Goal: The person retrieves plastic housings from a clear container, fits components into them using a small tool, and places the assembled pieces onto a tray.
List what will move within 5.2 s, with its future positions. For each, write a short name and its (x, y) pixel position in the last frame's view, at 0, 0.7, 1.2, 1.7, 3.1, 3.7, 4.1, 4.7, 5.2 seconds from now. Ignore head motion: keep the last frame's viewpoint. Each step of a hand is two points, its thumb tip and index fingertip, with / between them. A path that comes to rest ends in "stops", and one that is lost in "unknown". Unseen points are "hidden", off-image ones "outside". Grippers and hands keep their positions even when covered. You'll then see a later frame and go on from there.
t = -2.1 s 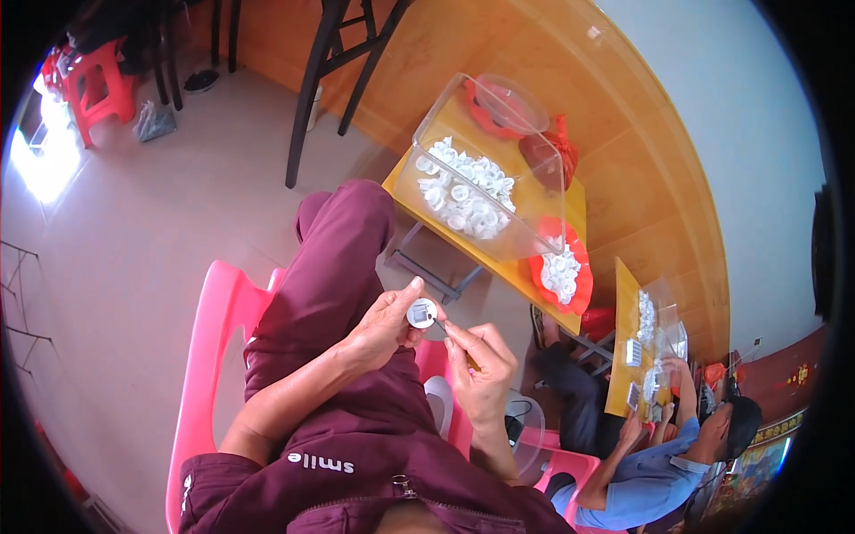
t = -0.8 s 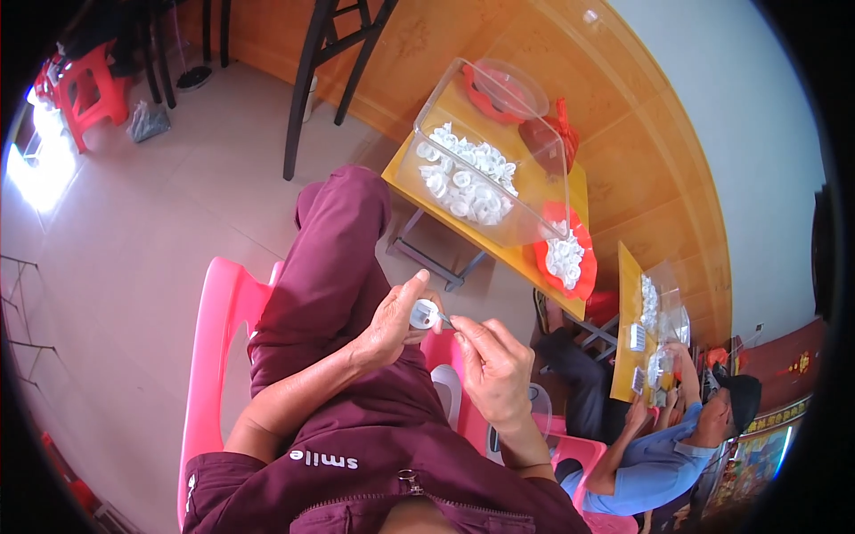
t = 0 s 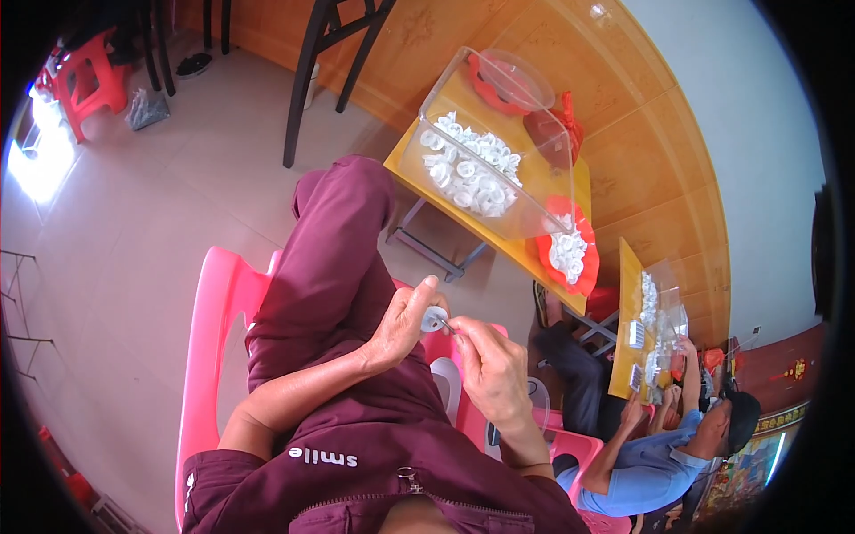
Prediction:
round white plastic housing: (433, 319) (429, 312) (426, 307) (421, 308) (511, 269) hidden hidden hidden hidden
small yellow-handled metal tool: (453, 332) (436, 321) (434, 319) hidden hidden hidden hidden hidden (500, 260)
left hand: (428, 275)/(444, 326) (422, 276)/(430, 313) (420, 277)/(427, 306) (417, 274)/(417, 306) (408, 268)/(432, 301) (426, 291)/(434, 314) (421, 287)/(429, 309) (418, 283)/(428, 302) (420, 248)/(445, 242)
right hand: (461, 338)/(457, 322) (447, 335)/(445, 321) (439, 333)/(437, 323) (433, 331)/(430, 318) (520, 267)/(521, 268) (553, 177)/(549, 174) (475, 173)/(468, 163) (481, 156)/(482, 150) (471, 262)/(471, 254)

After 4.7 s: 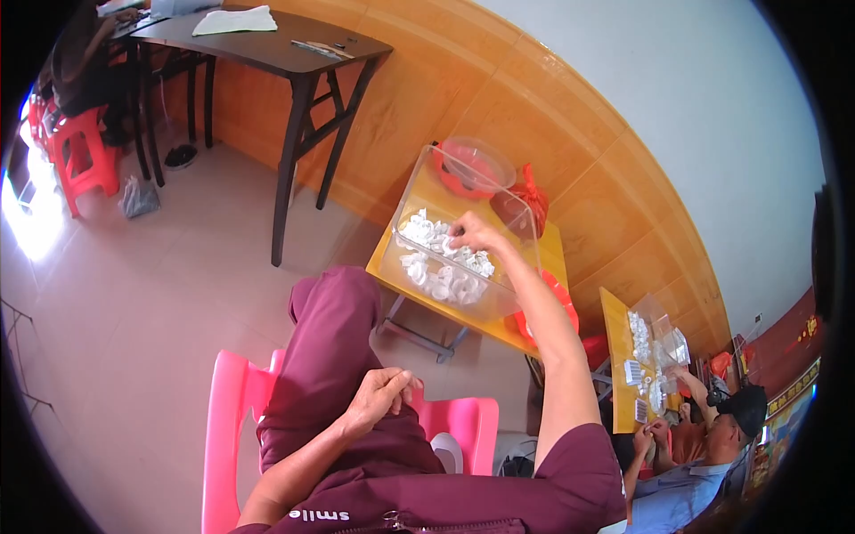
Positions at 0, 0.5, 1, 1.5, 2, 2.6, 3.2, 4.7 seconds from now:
round white plastic housing: hidden (442, 353) (423, 376) (423, 377) (425, 377) (424, 376) (429, 373) (432, 386)
small yellow-handled metal tool: hidden (475, 344) (467, 371) hidden hidden (463, 402) stops
left hand: (406, 372)/(418, 387) (403, 345)/(424, 336) (411, 373)/(427, 359) (402, 378)/(427, 364) (414, 385)/(419, 365) (415, 390)/(413, 367) (422, 389)/(418, 371) (426, 396)/(429, 380)
right hand: (451, 246)/(451, 240) (450, 350)/(449, 343) (439, 371)/(437, 352) (462, 389)/(456, 369) (448, 392)/(441, 371) (443, 390)/(436, 370) (433, 397)/(431, 380) (441, 404)/(439, 384)

